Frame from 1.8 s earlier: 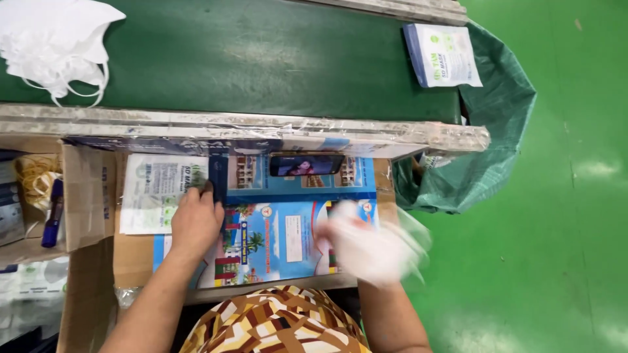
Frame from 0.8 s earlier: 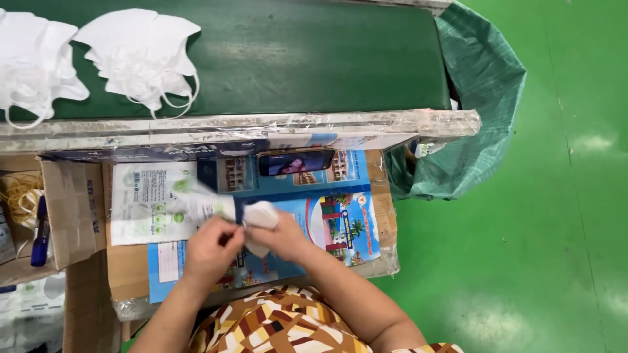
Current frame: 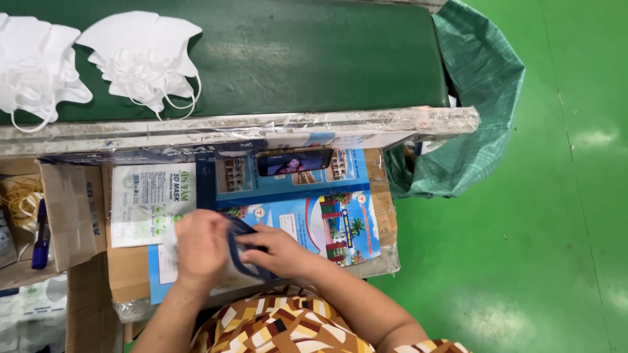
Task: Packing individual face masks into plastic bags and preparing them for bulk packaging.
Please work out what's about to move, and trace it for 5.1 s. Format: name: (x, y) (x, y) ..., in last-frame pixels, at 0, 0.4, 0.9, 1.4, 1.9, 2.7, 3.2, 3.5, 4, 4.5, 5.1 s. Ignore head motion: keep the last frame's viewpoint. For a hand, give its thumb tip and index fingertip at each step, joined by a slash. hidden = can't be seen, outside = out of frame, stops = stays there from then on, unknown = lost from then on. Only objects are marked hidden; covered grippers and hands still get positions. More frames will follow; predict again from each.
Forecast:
stack of white face masks: (141, 56) (141, 56) (141, 56) (156, 42) (246, 205) (256, 222) (257, 239) (295, 270) (258, 221) (262, 224) (255, 248)
white and navy mask bag: (228, 253) (244, 257) (251, 212) (444, 49) hidden hidden hidden hidden hidden hidden hidden
white and navy mask bag: (162, 204) (162, 204) (162, 204) (162, 204) (162, 204) (162, 204) (162, 204) (162, 204) (153, 204) (194, 218) (213, 244)
left hand: (226, 221)/(220, 222) (245, 241)/(242, 234) (216, 192)/(213, 179) (165, 75)/(162, 45) (239, 228)/(208, 179) (252, 243)/(255, 202) (248, 244)/(257, 210) (209, 215)/(208, 196) (190, 196)/(184, 197) (234, 232)/(227, 233) (230, 227)/(230, 227)
right hand: (247, 260)/(242, 251) (254, 240)/(253, 232) (298, 215)/(297, 209) (296, 212)/(288, 201) (270, 222)/(272, 197) (254, 242)/(260, 208) (254, 242)/(251, 226) (300, 250)/(288, 250) (275, 237)/(261, 224) (253, 224)/(254, 213) (257, 254)/(250, 247)

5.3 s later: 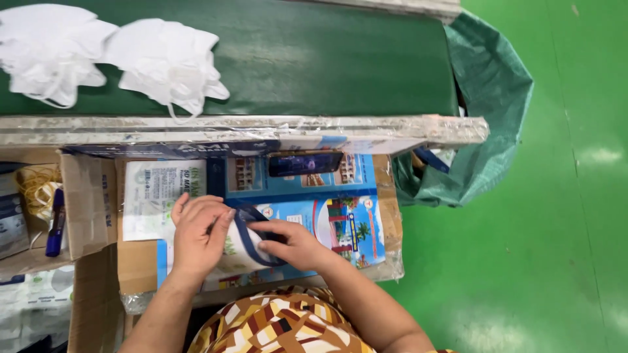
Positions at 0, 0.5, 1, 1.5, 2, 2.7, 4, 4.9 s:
stack of white face masks: (167, 63) (167, 63) (167, 63) (167, 63) (206, 91) (252, 214) (267, 219) (230, 216)
white and navy mask bag: (234, 243) (244, 262) (250, 261) (324, 139) (392, 48) stops
white and navy mask bag: (169, 197) (169, 197) (169, 197) (169, 197) (169, 197) (169, 197) (169, 197) (189, 193)
left hand: (235, 216)/(236, 218) (251, 236)/(246, 230) (251, 245)/(248, 237) (213, 154)/(194, 123) (197, 110)/(198, 90) (240, 221)/(243, 200) (247, 230)/(252, 197) (223, 211)/(218, 207)
right hand: (261, 251)/(255, 237) (263, 241)/(262, 224) (265, 242)/(264, 236) (337, 187)/(326, 186) (307, 208)/(306, 185) (280, 221)/(280, 193) (272, 224)/(267, 207) (253, 221)/(253, 207)

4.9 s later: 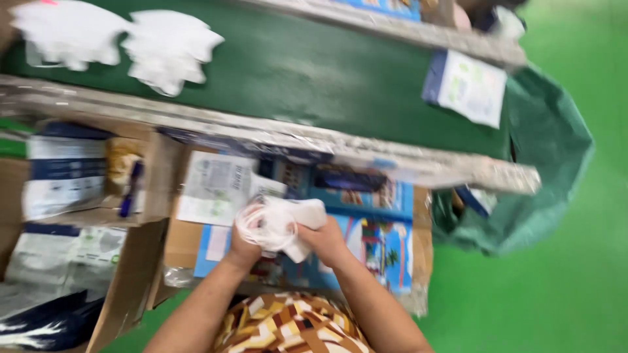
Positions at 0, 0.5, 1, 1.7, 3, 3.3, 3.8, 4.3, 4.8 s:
stack of white face masks: (171, 49) (171, 49) (171, 49) (171, 49) (295, 208) (293, 235) (295, 232) (315, 220) (297, 229)
white and navy mask bag: (257, 196) (233, 253) (260, 243) (245, 281) (417, 85) stops
white and navy mask bag: (214, 186) (214, 186) (214, 186) (214, 186) (214, 186) (214, 186) (214, 186) (221, 201) (260, 198)
left hand: (271, 221)/(267, 216) (260, 238)/(247, 218) (272, 235)/(267, 235) (269, 253)/(264, 247) (273, 218)/(254, 174) (278, 242)/(291, 199) (269, 228)/(281, 199) (255, 207)/(251, 201) (265, 228)/(260, 226)

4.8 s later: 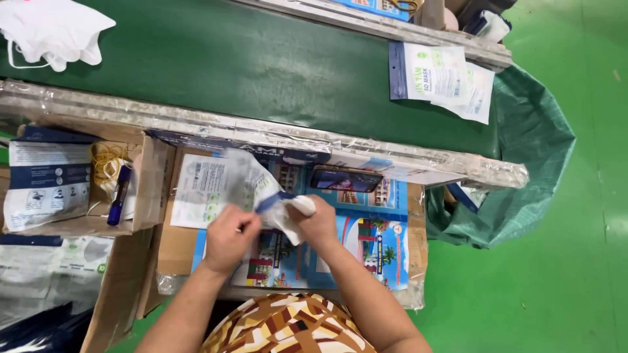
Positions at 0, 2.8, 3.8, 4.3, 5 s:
white and navy mask bag: (255, 186) (412, 46) stops
bundle of empty mask bags: hidden outside (278, 290) (254, 295) (252, 272)
left hand: (262, 218)/(255, 216) outside outside/(152, 326) (215, 312)/(250, 285) (237, 300)/(235, 267)
right hand: (287, 210)/(291, 202) (402, 174)/(396, 180) (282, 236)/(276, 229) unknown

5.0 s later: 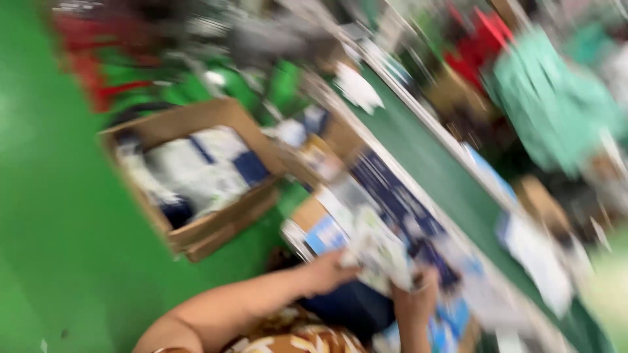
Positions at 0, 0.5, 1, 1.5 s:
left hand: (360, 271)/(364, 257) (354, 264)/(362, 254) (335, 256)/(347, 249) (348, 248)/(355, 241)
right hand: (393, 276)/(412, 277) (374, 283)/(381, 274) (473, 293)/(472, 293) (388, 286)/(384, 278)

